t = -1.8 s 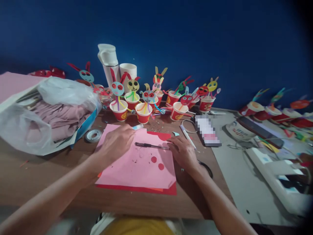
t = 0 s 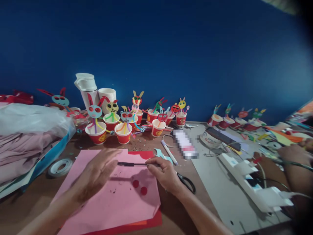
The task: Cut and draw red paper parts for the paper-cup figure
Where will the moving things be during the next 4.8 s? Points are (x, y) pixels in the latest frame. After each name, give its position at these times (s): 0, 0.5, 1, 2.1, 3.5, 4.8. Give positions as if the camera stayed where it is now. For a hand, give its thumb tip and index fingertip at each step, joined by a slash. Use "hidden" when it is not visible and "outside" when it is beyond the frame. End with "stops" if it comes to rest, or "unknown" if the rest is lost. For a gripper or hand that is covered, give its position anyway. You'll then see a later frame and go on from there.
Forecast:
black gel pen: (136, 164) (151, 175) (177, 153) (151, 172) stops
black pen cap: (124, 164) (135, 179) (110, 167) hidden hidden hidden
small red paper circle: (144, 191) (144, 191) (144, 191) (145, 183) hidden hidden
left hand: (118, 163)/(122, 153) (136, 184)/(140, 186) (114, 168)/(112, 179) (125, 203)/(136, 198) (127, 204)/(135, 200) (130, 212)/(134, 203)
right hand: (149, 166)/(146, 165) (142, 179)/(136, 177) (173, 150)/(167, 155) (145, 185)/(143, 173) (143, 173)/(146, 177) (141, 181)/(143, 182)

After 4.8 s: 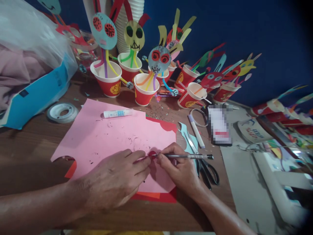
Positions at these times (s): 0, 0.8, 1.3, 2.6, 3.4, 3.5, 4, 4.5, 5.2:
left hand: (142, 183)/(147, 173) (141, 180)/(148, 172) (140, 182)/(149, 172) (141, 178)/(151, 170) (142, 178)/(150, 172) (142, 177)/(149, 173) (141, 179)/(150, 171) (141, 179)/(148, 172) (140, 171)/(147, 171)

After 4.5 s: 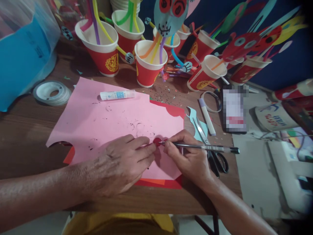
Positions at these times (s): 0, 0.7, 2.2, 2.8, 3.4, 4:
black gel pen: (200, 146) (200, 147) (201, 149) (215, 147) (152, 210) (201, 154)
left hand: (145, 167)/(152, 159) (143, 158)/(151, 158) (143, 160)/(146, 162) (143, 159)/(148, 162) (146, 153)/(152, 155) (146, 154)/(149, 153)
right hand: (167, 144)/(168, 145) (165, 144)/(167, 144) (164, 147)/(168, 149) (175, 143)/(178, 147) outside/(152, 224) (169, 146)/(171, 147)

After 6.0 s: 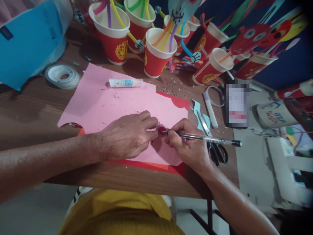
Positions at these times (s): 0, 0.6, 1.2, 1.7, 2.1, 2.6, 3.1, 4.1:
black gel pen: (201, 138) (205, 138) (208, 136) (255, 126) (249, 126) (213, 144) (212, 144) (212, 147)
left hand: (151, 139)/(153, 138) (150, 139)/(152, 138) (151, 138)/(153, 138) (151, 148)/(159, 154) (160, 170)/(169, 163) (161, 158)/(169, 149) (167, 163)/(175, 150) (169, 164)/(175, 149)
right hand: (168, 132)/(173, 135) (171, 132)/(175, 138) (178, 130)/(181, 136) (236, 106)/(234, 101) (226, 109)/(223, 106) (187, 137)/(188, 136) (182, 136)/(185, 138) (181, 135)/(183, 138)

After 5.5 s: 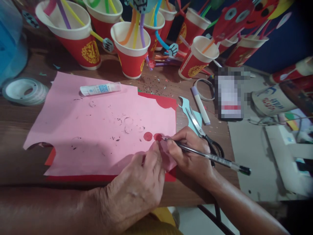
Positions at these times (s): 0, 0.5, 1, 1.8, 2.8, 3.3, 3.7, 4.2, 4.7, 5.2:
black gel pen: (205, 155) (205, 157) (202, 155) (202, 148) (203, 151) (201, 151) (200, 152) (204, 152) (207, 152) (208, 150)
left hand: (156, 173)/(162, 155) (155, 173)/(161, 156) (149, 169)/(157, 156) (155, 171)/(160, 156) (158, 175)/(161, 158) (157, 174)/(161, 157) (155, 173)/(160, 157) stops

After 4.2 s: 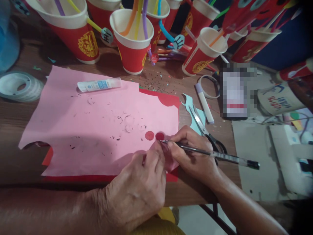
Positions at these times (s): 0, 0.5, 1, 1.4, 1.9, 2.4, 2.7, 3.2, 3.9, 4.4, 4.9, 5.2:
black gel pen: (209, 153) (212, 154) (214, 151) (209, 153) (214, 151) (209, 150) (207, 151) (207, 152) (211, 149) (232, 154) (265, 160) (309, 171)
left hand: (158, 172)/(163, 156) (157, 172)/(162, 156) (157, 172)/(162, 156) (157, 173)/(163, 156) (157, 172)/(162, 156) (154, 170)/(160, 155) (154, 170)/(161, 155) (152, 168)/(159, 153) (154, 169)/(160, 154) (153, 169)/(160, 154) (113, 160)/(123, 151) (108, 104)/(123, 103)
right hand: (169, 144)/(173, 146) (171, 144)/(176, 145) (174, 141)/(178, 145) (170, 144)/(174, 146) (173, 142)/(178, 144) (171, 143)/(175, 144) (169, 143)/(174, 145) (168, 143)/(174, 145) (172, 142)/(177, 145) (186, 133)/(190, 132) (240, 138)/(249, 118) (283, 130)/(291, 120)

